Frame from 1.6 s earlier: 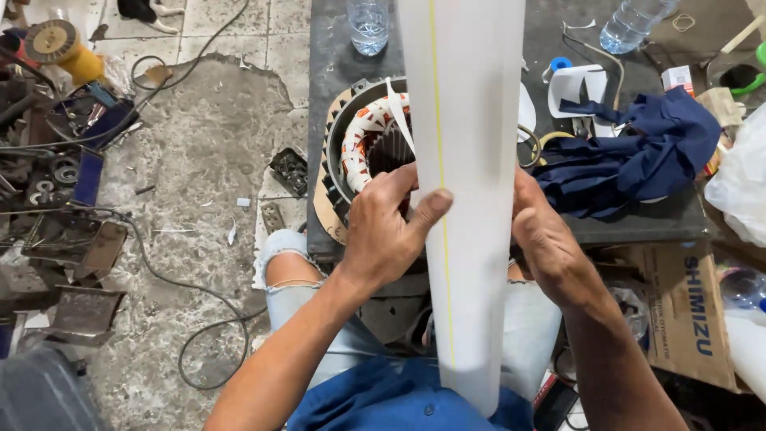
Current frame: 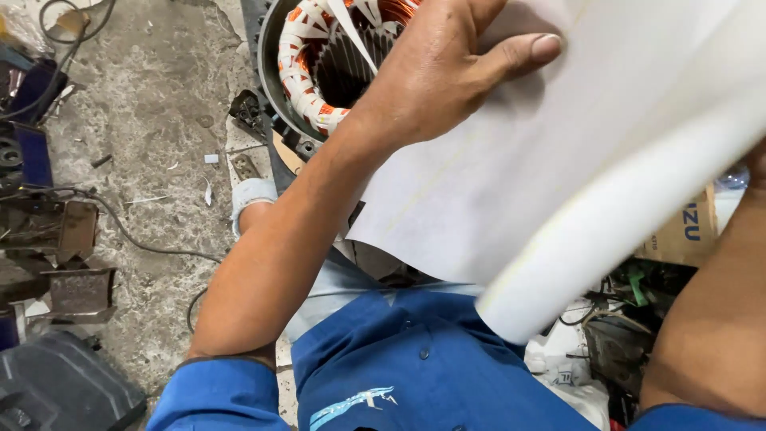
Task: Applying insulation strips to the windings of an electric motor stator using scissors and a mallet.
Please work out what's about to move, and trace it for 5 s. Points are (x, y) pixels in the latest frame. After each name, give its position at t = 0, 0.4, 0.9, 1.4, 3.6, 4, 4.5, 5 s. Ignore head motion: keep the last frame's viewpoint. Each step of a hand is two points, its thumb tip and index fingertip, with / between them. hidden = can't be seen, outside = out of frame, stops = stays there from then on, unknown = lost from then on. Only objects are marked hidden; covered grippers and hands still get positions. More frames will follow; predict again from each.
rolled white insulation paper sheet: (574, 180) (642, 219) (646, 296) (583, 270) (550, 217) (570, 186) (574, 184) (580, 175)
large metal scissors: (508, 27) (508, 27) (508, 27) (508, 27) hidden (678, 141) (572, 190) (550, 187)
left hand: (550, 51)/(552, 2) (587, 184)/(610, 157) (513, 258)/(531, 250) (491, 236)/(493, 222) (466, 220)/(475, 210) (491, 206)/(491, 205) (479, 189)/(474, 196) (465, 200)/(464, 187)
right hand: (709, 179)/(752, 170) (699, 204)/(738, 198) (724, 276)/(764, 282) (688, 134)/(688, 104) unknown

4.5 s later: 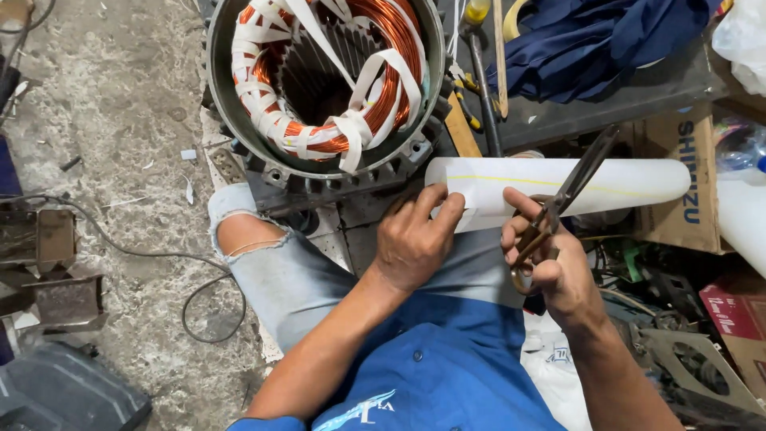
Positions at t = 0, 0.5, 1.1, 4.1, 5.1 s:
rolled white insulation paper sheet: (557, 188) (562, 175) (562, 180) hidden (555, 164)
large metal scissors: (554, 210) (533, 197) (515, 218) (417, 340) (473, 258)
left hand: (458, 197)/(454, 203) (445, 206)/(443, 192) (460, 207)/(448, 218) (535, 181)/(523, 166) (452, 184)/(449, 191)
right hand: (552, 270)/(512, 191) (530, 225)/(499, 190) (485, 246)/(497, 206) (537, 292)/(481, 304) (477, 267)/(443, 295)

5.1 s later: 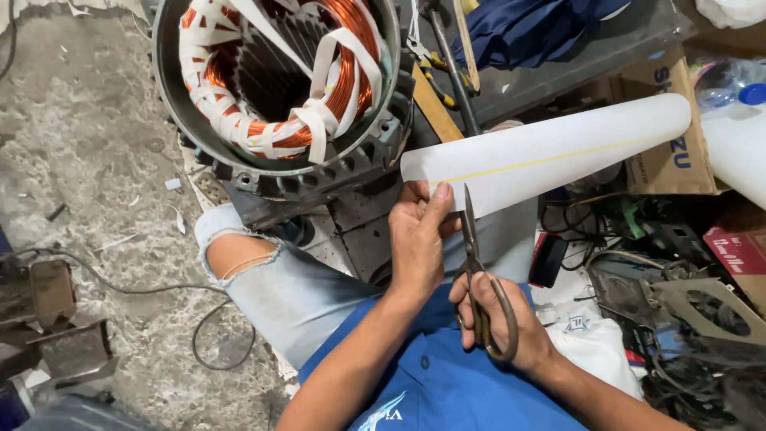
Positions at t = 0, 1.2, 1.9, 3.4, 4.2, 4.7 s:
rolled white insulation paper sheet: (548, 153) (574, 136) (576, 131) (534, 217) (566, 209) (564, 200)
large metal scissors: (475, 269) (474, 264) (474, 259) (509, 266) (519, 258) (527, 249)
small white insulation paper piece: hidden hidden hidden (419, 211) (459, 211) (470, 208)
left hand: (444, 190)/(441, 197) (438, 201)/(437, 209) (443, 206)/(442, 212) (423, 216)/(412, 201) (465, 216)/(456, 204) (477, 212)/(468, 201)
right hand: (483, 272)/(453, 303) (477, 270)/(475, 307) (476, 264)/(476, 301) (530, 288)/(527, 305) (529, 281)/(515, 289) (533, 282)/(534, 283)

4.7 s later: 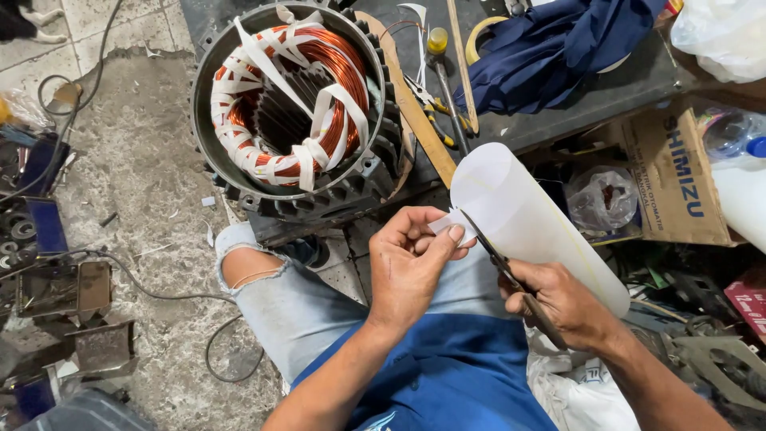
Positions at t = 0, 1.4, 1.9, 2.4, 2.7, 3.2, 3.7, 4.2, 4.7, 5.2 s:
large metal scissors: (507, 273) (457, 243) (449, 246) (445, 242) (447, 243) (452, 242) (462, 246) (473, 253) (477, 261) (548, 117)
small white insulation paper piece: (451, 227) (349, 213) (362, 213) (358, 207) (359, 207) (365, 208) (377, 221) (385, 236) (392, 251) (360, 244)
left hand: (456, 232)/(450, 221) (351, 228)/(345, 198) (363, 225)/(358, 195) (362, 219)/(355, 192) (361, 219)/(356, 192) (370, 222)/(364, 192) (377, 237)/(381, 201) (377, 250)/(391, 216) (385, 260)/(401, 229) (357, 254)/(370, 227)
right hand: (506, 303)/(516, 308) (450, 299)/(488, 271) (435, 294)/(479, 257) (427, 285)/(475, 253) (430, 285)/(477, 254) (441, 290)/(485, 257) (453, 295)/(503, 258) (466, 306)/(515, 266) (474, 309)/(520, 277) (548, 150)/(580, 141)

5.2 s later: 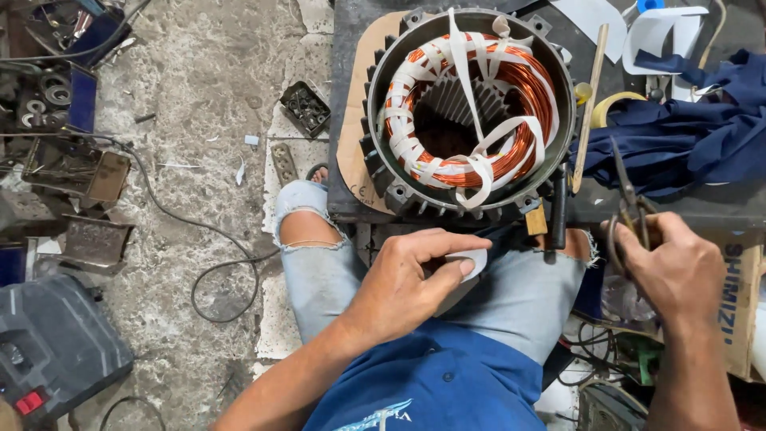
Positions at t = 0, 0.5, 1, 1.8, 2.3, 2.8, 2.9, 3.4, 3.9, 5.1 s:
large metal scissors: (630, 201) (608, 199) stops
small white insulation paper piece: (470, 262) (484, 266) (481, 284) (492, 196) (457, 190) (453, 192) (451, 195) (447, 197) (445, 195) (453, 192)
left hand: (465, 271)/(485, 250) (479, 273)/(464, 266) (469, 281)/(466, 274) (465, 244)/(466, 196) (437, 229)/(419, 192) (433, 223)/(419, 188) (430, 222)/(420, 187) (430, 220)/(425, 188) (428, 215)/(422, 188) (428, 201)/(415, 186)
right hand: (616, 229)/(645, 232) (515, 266)/(512, 251) (506, 281)/(494, 269) (498, 202)/(507, 182) (473, 200)/(474, 180) (471, 205)/(468, 188) (470, 207)/(466, 191) (469, 210)/(464, 197) (467, 208)/(461, 196) (476, 199)/(469, 191)

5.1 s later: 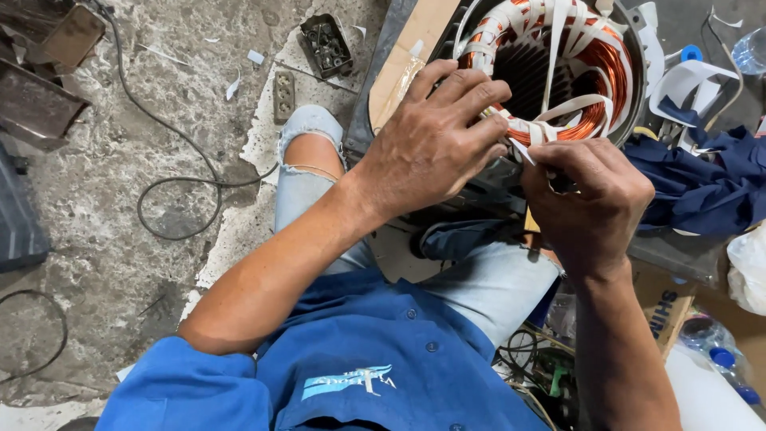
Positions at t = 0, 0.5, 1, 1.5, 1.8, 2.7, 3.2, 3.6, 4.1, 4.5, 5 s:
small white insulation paper piece: (521, 150) (523, 142) (524, 142) (516, 139) (514, 140) (507, 126) (510, 129) (508, 129) (508, 129) (507, 128) (502, 127)
left hand: (500, 149)/(495, 129) (474, 158)/(499, 123) (479, 165)/(492, 125) stops
right hand: (539, 163)/(541, 152) (536, 155)/(540, 146) (525, 154)/(535, 141) (526, 153)/(531, 142) (525, 150)/(529, 143) (521, 142)/(522, 147) (528, 147)/(524, 135) (529, 144)/(525, 140) (526, 145)/(518, 134) (526, 139)/(521, 137) (516, 135)/(515, 145)

